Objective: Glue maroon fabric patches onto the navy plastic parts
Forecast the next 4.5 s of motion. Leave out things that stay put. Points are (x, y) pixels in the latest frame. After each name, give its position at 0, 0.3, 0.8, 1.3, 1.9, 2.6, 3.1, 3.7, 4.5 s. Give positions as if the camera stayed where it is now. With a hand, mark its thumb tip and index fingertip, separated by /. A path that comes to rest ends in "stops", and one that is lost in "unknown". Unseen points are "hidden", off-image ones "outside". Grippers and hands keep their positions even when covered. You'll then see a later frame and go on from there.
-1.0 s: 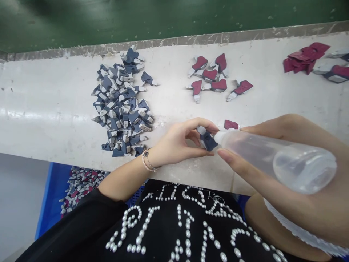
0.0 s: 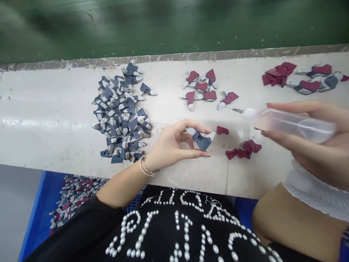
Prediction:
clear plastic glue bottle: (289, 124) (217, 123) (207, 130) stops
navy and grey plastic part: (202, 141) (203, 143) (203, 150) (205, 148) (209, 150) (211, 152) (211, 156) (212, 158) (212, 159)
maroon fabric patch: (222, 130) (222, 130) (218, 129) (217, 130) (214, 157) (214, 155) (213, 159) (214, 163) (216, 164)
left hand: (210, 158)/(204, 134) (212, 161)/(205, 138) (213, 166)/(205, 148) (211, 161)/(207, 147) (214, 159)/(209, 153) (219, 167)/(212, 154) (218, 173)/(209, 160) (218, 174)/(210, 163) (220, 170)/(208, 164)
right hand: (258, 131)/(271, 114) (208, 134)/(210, 117) (221, 131)/(222, 127) (213, 131)/(211, 131) (219, 159)/(219, 160) (218, 152)/(218, 150) (218, 162)/(213, 155) (221, 157)/(220, 162) (219, 169)/(216, 169)

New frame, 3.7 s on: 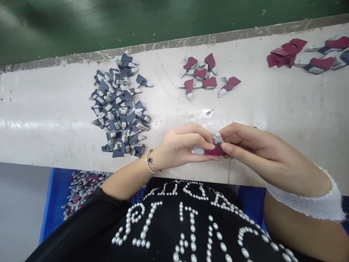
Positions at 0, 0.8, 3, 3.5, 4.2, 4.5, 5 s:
clear plastic glue bottle: (206, 116) (206, 116) hidden hidden (261, 144) (255, 136) (268, 144)
navy and grey plastic part: (213, 147) (213, 148) (197, 103) stops
navy and grey plastic part: hidden hidden (135, 109) (159, 118) (202, 135) (203, 138) (206, 146)
left hand: (218, 162)/(210, 151) (221, 158)/(209, 152) (137, 114)/(136, 104) unknown
right hand: (221, 144)/(221, 150) (220, 156)/(217, 158) unknown

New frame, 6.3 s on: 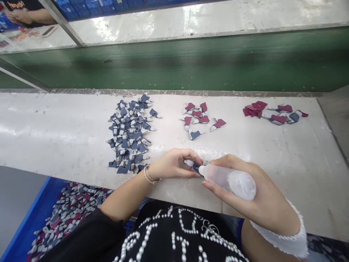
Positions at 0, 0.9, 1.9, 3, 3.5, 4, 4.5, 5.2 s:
clear plastic glue bottle: (229, 180) (245, 180) (291, 169) (213, 144) stops
navy and grey plastic part: (196, 167) (199, 168) (195, 163) (193, 162) (192, 161) (192, 156) (191, 155) (197, 162)
left hand: (201, 178)/(203, 166) (201, 178)/(201, 165) (197, 175)/(192, 159) (198, 170)/(192, 158) (198, 168)/(191, 157) (198, 165)/(190, 155) (196, 161)/(190, 153) (201, 169)/(194, 159)
right hand: (205, 178)/(207, 171) (218, 178)/(226, 181) (269, 164)/(254, 154) unknown

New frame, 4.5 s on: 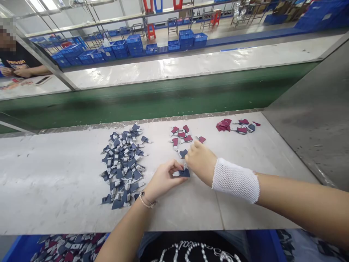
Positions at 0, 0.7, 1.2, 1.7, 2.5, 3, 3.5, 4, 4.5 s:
navy and grey plastic part: (184, 173) (189, 179) (187, 173) (188, 175) (189, 178) (190, 179) (191, 180) (190, 179) (191, 177)
maroon fabric patch: (215, 184) (214, 184) (207, 186) (195, 183) (191, 178) stops
left hand: (189, 178)/(182, 171) (194, 185)/(187, 177) (193, 180)/(185, 173) (193, 181)/(187, 174) (195, 183)/(189, 176) (196, 187)/(188, 178) (196, 189)/(190, 177) (195, 188)/(188, 180) (194, 185)/(190, 181)
right hand: (188, 165)/(190, 161) (214, 181)/(213, 186) (206, 188)/(203, 192) (198, 183)/(192, 182) (193, 175)/(197, 179) (196, 173)/(192, 177) (196, 173)/(194, 179) (194, 178)/(190, 177) (196, 178)/(189, 172)

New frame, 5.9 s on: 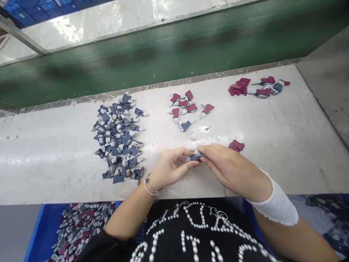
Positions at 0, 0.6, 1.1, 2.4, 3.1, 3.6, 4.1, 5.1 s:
clear plastic glue bottle: (204, 132) (204, 132) (204, 132) (204, 132) (206, 129) (219, 134) (241, 143) (210, 156)
navy and grey plastic part: (195, 156) (181, 132) (165, 115) (169, 123) stops
maroon fabric patch: hidden (182, 132) (163, 113) (168, 123) stops
navy and grey plastic part: (140, 112) (140, 112) (140, 112) (140, 112) (152, 120) (168, 157) (178, 153) (186, 155)
left hand: (200, 163)/(198, 159) (179, 137)/(176, 139) (163, 114)/(169, 120) (143, 122)/(140, 115) (157, 122)/(154, 119) (172, 136)/(177, 143) (195, 161)/(186, 146) (198, 163)/(189, 149)
right hand: (202, 156)/(201, 161) (264, 142)/(217, 128) outside/(299, 77) (227, 156)/(220, 151) (198, 135)/(201, 134) unknown

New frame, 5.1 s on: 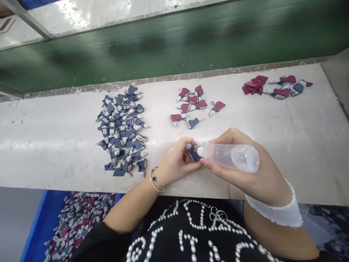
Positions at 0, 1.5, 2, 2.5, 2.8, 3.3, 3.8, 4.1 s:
clear plastic glue bottle: (230, 156) (225, 158) (225, 161) (226, 160) (225, 162) (233, 162) (232, 160) (226, 157)
right hand: (202, 157)/(215, 153) (200, 160)/(207, 155) (200, 162)/(209, 160) (201, 163)/(212, 159) (199, 164)/(209, 160) (207, 164)/(220, 165) (206, 161)/(216, 160) (202, 155)/(212, 157)

